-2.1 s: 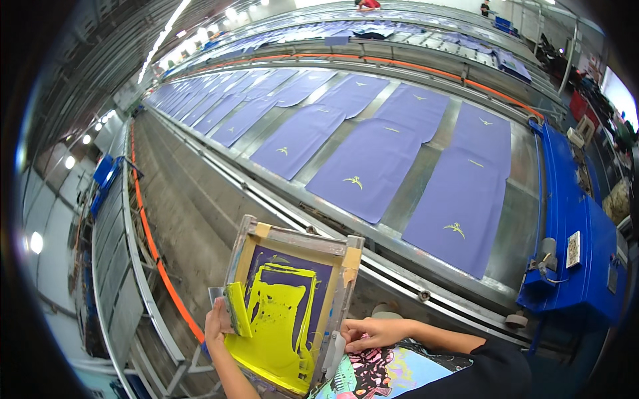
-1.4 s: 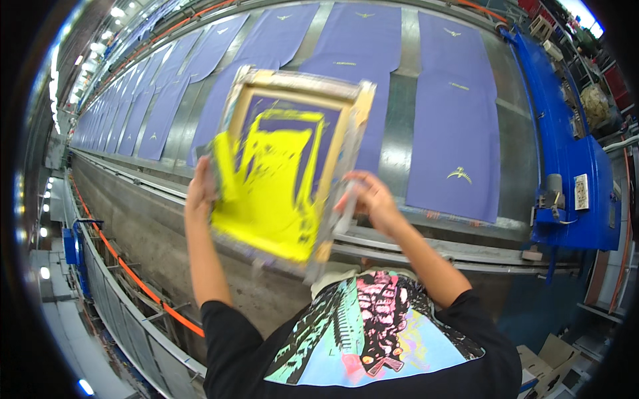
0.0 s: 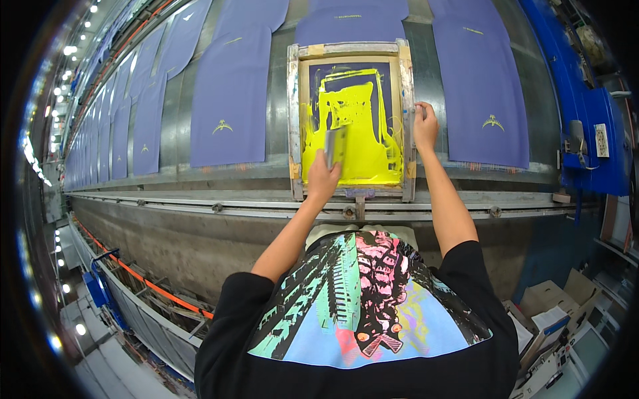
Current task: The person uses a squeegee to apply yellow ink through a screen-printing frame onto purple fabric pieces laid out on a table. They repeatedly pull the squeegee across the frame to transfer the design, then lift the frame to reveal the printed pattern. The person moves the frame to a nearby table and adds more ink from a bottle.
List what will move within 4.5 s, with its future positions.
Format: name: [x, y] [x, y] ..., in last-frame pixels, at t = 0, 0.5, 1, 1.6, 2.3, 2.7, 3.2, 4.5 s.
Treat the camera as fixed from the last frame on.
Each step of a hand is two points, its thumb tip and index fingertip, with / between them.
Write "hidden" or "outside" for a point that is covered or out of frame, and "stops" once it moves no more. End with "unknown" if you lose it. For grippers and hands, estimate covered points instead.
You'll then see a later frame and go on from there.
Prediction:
screen-printing frame: [350, 120] [344, 119] [341, 122] [343, 129] [338, 124] [334, 118] [344, 118] [394, 99]
metal-handled squeegee: [334, 147] [343, 154] [339, 88] [341, 147] [338, 132] [337, 101] [340, 155] [384, 139]
left hand: [335, 164]/[324, 160] [335, 163]/[333, 151] [318, 94]/[325, 87] [326, 151]/[337, 146] [321, 137]/[332, 131] [320, 107]/[330, 99] [325, 168]/[334, 155] [371, 156]/[378, 137]
right hand: [419, 106]/[418, 104] [410, 106]/[410, 105] [406, 112]/[406, 111] [409, 121]/[409, 120] [404, 118]/[403, 117] [400, 109]/[399, 108] [403, 105]/[403, 104] [461, 90]/[459, 88]

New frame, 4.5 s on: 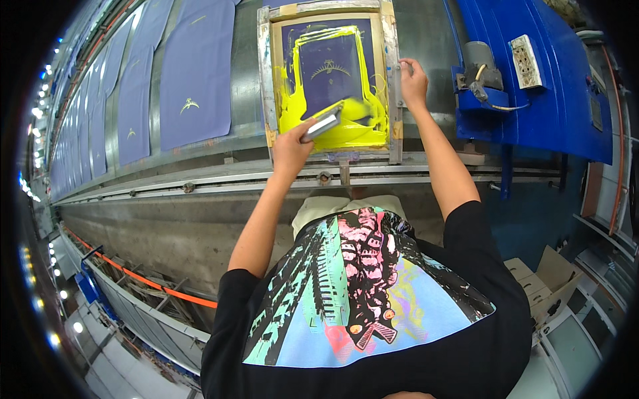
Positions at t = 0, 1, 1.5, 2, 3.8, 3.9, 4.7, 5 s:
screen-printing frame: [330, 80] [319, 93] [322, 95] [321, 95] [284, 99] [279, 100] [271, 98] [279, 99]
metal-handled squeegee: [321, 123] [318, 51] [324, 87] [325, 117] [295, 141] [288, 140] [271, 161] [282, 120]
left hand: [308, 142]/[314, 122] [301, 61]/[308, 51] [303, 99]/[313, 86] [307, 122]/[321, 115] [283, 150]/[291, 134] [278, 152]/[286, 136] [258, 175]/[265, 155] [266, 133]/[277, 117]
right hand: [403, 63]/[402, 62] [393, 78]/[392, 78] [396, 87]/[396, 88] [395, 87]/[394, 86] [348, 71]/[348, 70] [342, 73]/[342, 72] [337, 73]/[337, 71] [350, 82]/[351, 81]

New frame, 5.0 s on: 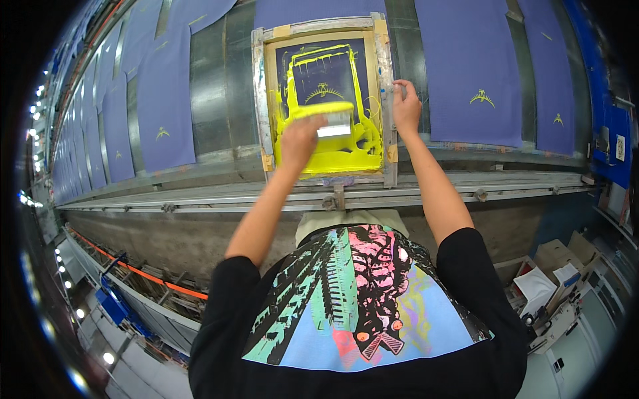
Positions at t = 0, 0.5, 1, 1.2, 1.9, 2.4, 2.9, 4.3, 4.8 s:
screen-printing frame: [323, 100] [319, 101] [316, 100] [319, 101] [326, 116] [391, 129] [379, 130] [377, 136] [374, 135]
metal-handled squeegee: [329, 122] [324, 120] [318, 67] [325, 121] [329, 108] [401, 171] [382, 164] [381, 160] [371, 102]
left hand: [312, 134]/[324, 118] [308, 124]/[321, 116] [301, 75]/[312, 64] [310, 124]/[322, 116] [312, 114]/[324, 104] [387, 180]/[399, 165] [372, 173]/[380, 160] [368, 160]/[379, 155] [357, 110]/[364, 101]
right hand: [397, 85]/[396, 83] [393, 89]/[392, 87] [391, 88]/[390, 86] [393, 90]/[392, 88] [393, 98]/[393, 96] [454, 118]/[452, 117] [429, 115]/[427, 113] [430, 127]/[429, 125] [427, 127]/[426, 125]

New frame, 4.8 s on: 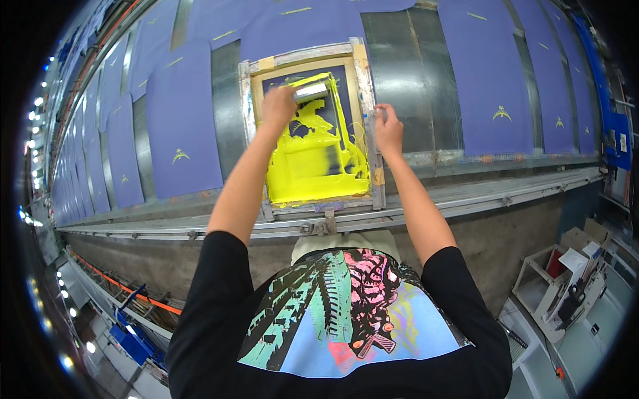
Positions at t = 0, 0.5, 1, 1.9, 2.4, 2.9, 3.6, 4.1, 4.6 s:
screen-printing frame: [312, 128] [315, 132] [323, 124] [298, 124] [302, 131] [303, 132] [300, 134] [291, 128] [323, 123]
metal-handled squeegee: [308, 91] [309, 98] [332, 149] [305, 164] [302, 134] [306, 158] [304, 154] [287, 90] [330, 159]
left hand: [291, 102]/[300, 91] [295, 112]/[302, 103] [320, 150]/[330, 143] [297, 180]/[303, 163] [285, 143]/[294, 132] [292, 159]/[302, 152] [291, 158]/[302, 150] [273, 105]/[281, 95] [317, 167]/[327, 154]
right hand: [379, 112]/[378, 110] [376, 115]/[376, 113] [387, 101]/[386, 100] [357, 103]/[356, 102] [364, 113]/[362, 113] [368, 114]/[367, 113] [365, 116]/[364, 115] [352, 110]/[351, 110] [388, 96]/[388, 95]

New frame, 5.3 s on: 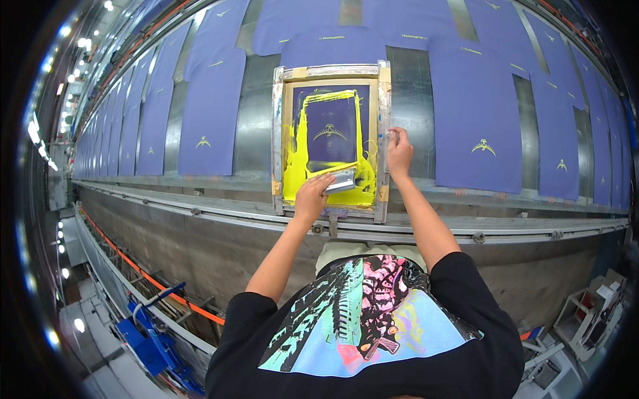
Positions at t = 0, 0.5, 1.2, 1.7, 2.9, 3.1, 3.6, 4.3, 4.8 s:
screen-printing frame: [332, 140] [327, 138] [331, 137] [327, 128] [365, 141] [348, 139] [280, 101] [277, 59] [296, 60]
metal-handled squeegee: [334, 180] [326, 172] [329, 157] [328, 115] [366, 181] [354, 182] [272, 173] [280, 24] [295, 35]
left hand: [322, 192]/[332, 177] [314, 177]/[324, 169] [315, 158]/[326, 149] [309, 121]/[320, 114] [353, 190]/[364, 177] [345, 191]/[354, 177] [261, 194]/[272, 168] [260, 35]/[276, 25] [272, 49]/[289, 34]
right hand: [393, 131]/[392, 130] [393, 130]/[391, 128] [395, 134]/[395, 133] [389, 123]/[388, 121] [428, 126]/[427, 125] [415, 130]/[415, 129] [377, 86]/[375, 85] [384, 44]/[383, 47] [407, 49]/[405, 52]

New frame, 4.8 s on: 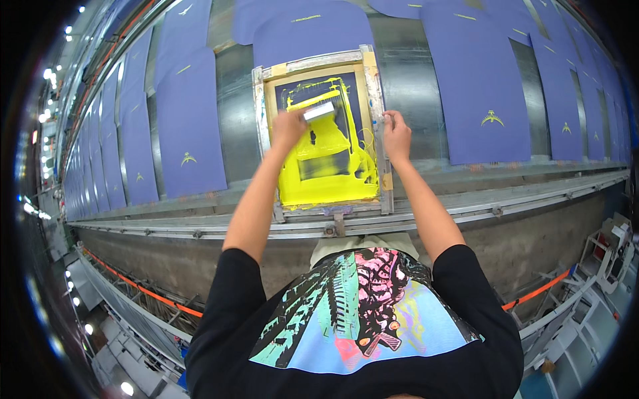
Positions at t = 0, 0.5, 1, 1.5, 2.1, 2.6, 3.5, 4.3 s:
screen-printing frame: [321, 132] [325, 130] [318, 122] [339, 137] [300, 140] [313, 124] [325, 130] [324, 126]
metal-handled squeegee: [315, 110] [330, 157] [311, 83] [349, 175] [309, 173] [318, 161] [319, 95] [313, 79]
left hand: [302, 122]/[310, 109] [316, 158]/[328, 150] [297, 94]/[304, 85] [338, 185]/[347, 171] [298, 185]/[303, 170] [304, 170]/[315, 160] [307, 108]/[310, 98] [301, 88]/[306, 78]
right hand: [387, 115]/[386, 114] [390, 112]/[389, 111] [382, 105]/[381, 104] [402, 113]/[401, 112] [349, 122]/[347, 121] [379, 107]/[378, 107] stops

